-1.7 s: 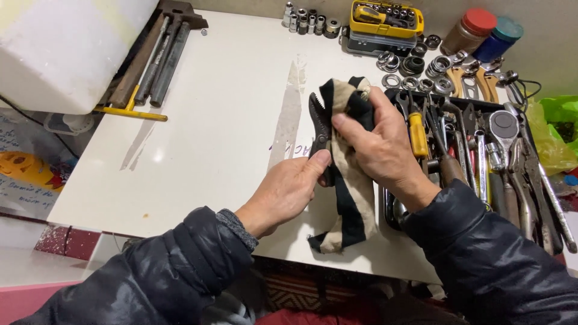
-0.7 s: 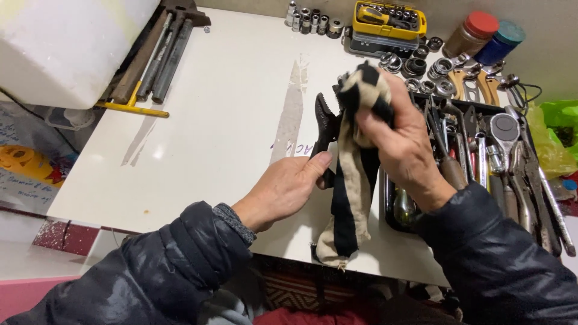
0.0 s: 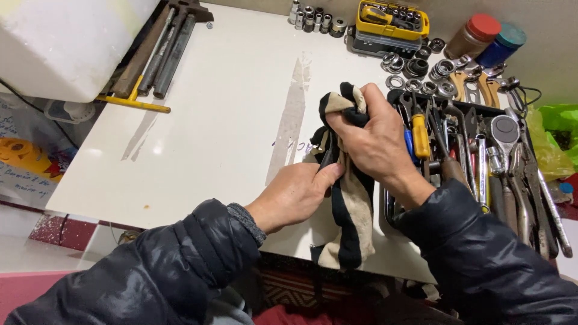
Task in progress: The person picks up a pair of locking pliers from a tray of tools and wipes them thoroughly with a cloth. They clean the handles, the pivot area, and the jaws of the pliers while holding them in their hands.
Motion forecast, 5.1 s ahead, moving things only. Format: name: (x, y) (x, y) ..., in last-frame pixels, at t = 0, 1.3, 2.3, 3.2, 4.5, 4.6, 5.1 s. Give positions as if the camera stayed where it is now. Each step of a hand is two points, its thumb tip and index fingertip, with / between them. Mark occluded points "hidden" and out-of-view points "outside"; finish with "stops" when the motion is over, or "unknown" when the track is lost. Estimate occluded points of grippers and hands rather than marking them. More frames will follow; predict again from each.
black locking pliers: (328, 153) (334, 128) (314, 106) (309, 99) stops
black and beige striped cloth: (350, 185) (362, 175) (350, 184) (341, 207) (351, 209) (347, 210) (355, 205)
left hand: (337, 160)/(324, 195) (328, 135)/(330, 178) (295, 115)/(310, 154) (289, 109)/(307, 144) (291, 112)/(309, 152) (290, 113)/(306, 155) (293, 108)/(308, 152)
right hand: (334, 109)/(348, 111) (362, 103)/(356, 115) (336, 142)/(332, 134) (329, 160)/(336, 156) (343, 162)/(335, 158) (336, 161)/(331, 155) (333, 154)/(333, 146)

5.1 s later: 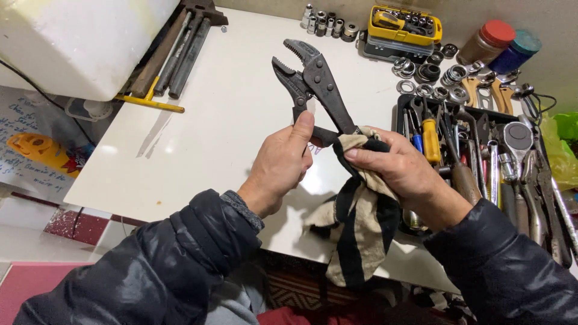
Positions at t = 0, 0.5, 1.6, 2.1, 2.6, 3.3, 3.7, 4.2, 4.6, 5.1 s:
black locking pliers: (323, 101) (329, 97) (288, 107) (275, 98) (290, 113) (283, 127) (285, 123) (288, 130) (279, 135) (276, 164)
black and beige striped cloth: (363, 208) (357, 210) (354, 213) (369, 180) (382, 176) (366, 182) (361, 191) (359, 204) (359, 207) (365, 226)
left hand: (304, 110)/(318, 153) (324, 113)/(302, 123) (308, 103)/(307, 110) (286, 89)/(288, 93) (299, 101)/(305, 118) (312, 113)/(311, 124) (313, 115)/(321, 111) (313, 120)/(323, 122) (300, 125)/(311, 118) (299, 160)/(310, 146)
right hand: (342, 156)/(342, 149) (340, 151)/(350, 151) (333, 164)/(326, 144) (393, 122)/(389, 121) (394, 131)/(384, 122) (378, 135)/(387, 136) (373, 154)/(376, 155) (367, 174)/(369, 172) (367, 163)/(374, 167) (372, 179)/(376, 173)

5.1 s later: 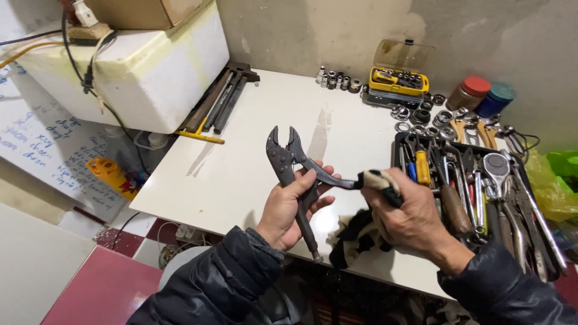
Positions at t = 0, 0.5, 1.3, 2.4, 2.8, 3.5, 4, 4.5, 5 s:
black locking pliers: (296, 176) (306, 197) (300, 192) (311, 199) (313, 201) (310, 200) (311, 191) (321, 170) (318, 196)
black and beige striped cloth: (363, 223) (363, 237) (351, 224) (329, 186) (331, 187) (317, 176) (325, 165) (315, 184) (314, 184)
left hand: (313, 171)/(321, 165) (322, 205)/(331, 192) (314, 194)/(320, 189) (330, 207)/(330, 205) (332, 206)/(334, 203) (329, 209)/(330, 206) (327, 203)/(322, 207) (335, 207)/(335, 210) (318, 211)/(327, 210)
right hand: (367, 187)/(370, 183) (367, 227)/(371, 220) (359, 201)/(357, 205) (319, 176)/(320, 169) (324, 173)/(326, 169) (309, 166)/(310, 161) (322, 158)/(323, 152) (307, 178)/(305, 176) (306, 180)/(306, 174)

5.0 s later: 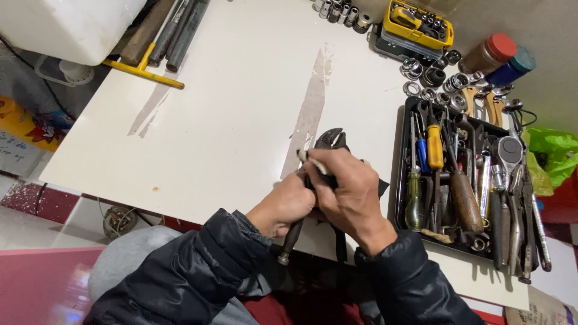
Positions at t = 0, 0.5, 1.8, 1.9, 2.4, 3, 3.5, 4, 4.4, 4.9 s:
black locking pliers: (316, 176) (318, 175) (320, 182) (320, 181) (319, 182) (321, 181) (328, 168) (332, 169) (327, 159) (339, 163)
black and beige striped cloth: (321, 170) (349, 167) (355, 164) (352, 164) (350, 167) (354, 167) (366, 178) (364, 180) (369, 184) (360, 190)
left hand: (316, 198)/(324, 193) (345, 191)/(345, 187) (339, 199)/(331, 189) (341, 197)/(334, 188) (338, 196)/(333, 188) (351, 198)/(344, 198) (327, 174)/(322, 192) (333, 182)/(330, 195) (324, 169)/(322, 185) (335, 178)/(331, 193)
right hand: (309, 162)/(311, 155) (340, 155)/(343, 146) (342, 148)/(346, 142) (340, 153)/(343, 146) (346, 156)/(349, 151) (349, 150)/(356, 139) (378, 154)/(389, 133) (363, 155)/(384, 127) (373, 162)/(383, 141) (363, 166)/(364, 158)

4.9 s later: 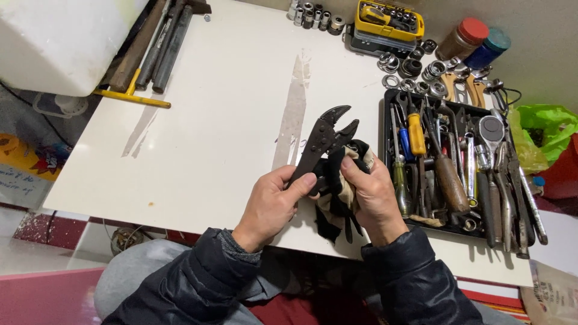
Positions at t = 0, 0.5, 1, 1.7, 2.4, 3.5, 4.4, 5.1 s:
black locking pliers: (316, 158) (321, 166) (324, 165) (321, 160) (327, 162) (333, 162) (335, 171) (310, 150)
black and beige striped cloth: (341, 182) (353, 166) (351, 168) (344, 176) (355, 172) (365, 168) (373, 156) (327, 198)
left hand: (313, 173)/(312, 187) (317, 181)/(316, 193) (325, 182)/(324, 192) (321, 176)/(321, 187) (325, 181)/(326, 192) (312, 188)/(305, 195) (321, 189)/(317, 196) (307, 162)/(312, 168)
right hand: (341, 158)/(342, 151) (345, 144)/(359, 122) (349, 141)/(361, 126) (340, 146)/(339, 160) (359, 138)/(363, 137) (378, 124)/(382, 122) (388, 118)/(391, 124) (330, 172)/(333, 177)

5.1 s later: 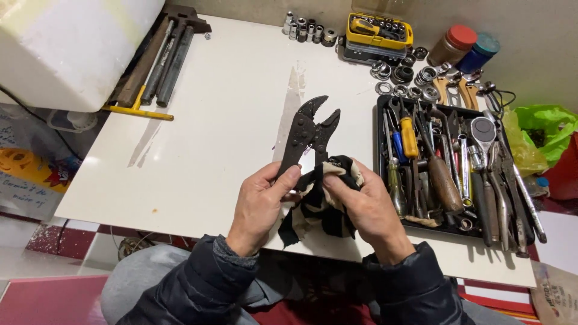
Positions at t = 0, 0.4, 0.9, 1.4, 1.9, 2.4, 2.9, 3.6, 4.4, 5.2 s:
black locking pliers: (303, 153) (308, 151) (308, 144) (293, 164) (287, 176) (284, 178) (284, 179) (286, 178) (290, 182) (290, 185)
black and beige striped cloth: (321, 199) (324, 196) (330, 197) (354, 182) (316, 187) (307, 193) (306, 187) (311, 177) (319, 185) (329, 189)
left hand: (301, 165)/(307, 171) (309, 162)/(314, 162) (307, 158)/(313, 160) (300, 180)/(300, 177) (293, 179)/(294, 185) (289, 177)/(291, 183) (304, 192)/(295, 186) (303, 186)/(296, 186) (295, 183)/(299, 187) (297, 186)/(300, 189)
right hand: (323, 174)/(326, 178) (325, 160)/(326, 168) (329, 165)/(331, 168) (395, 139)/(386, 148) (306, 175)/(318, 160) (295, 173)/(297, 160) (293, 172)/(297, 160) (300, 146)/(305, 139) (308, 147)/(313, 147) (290, 160)/(291, 154)

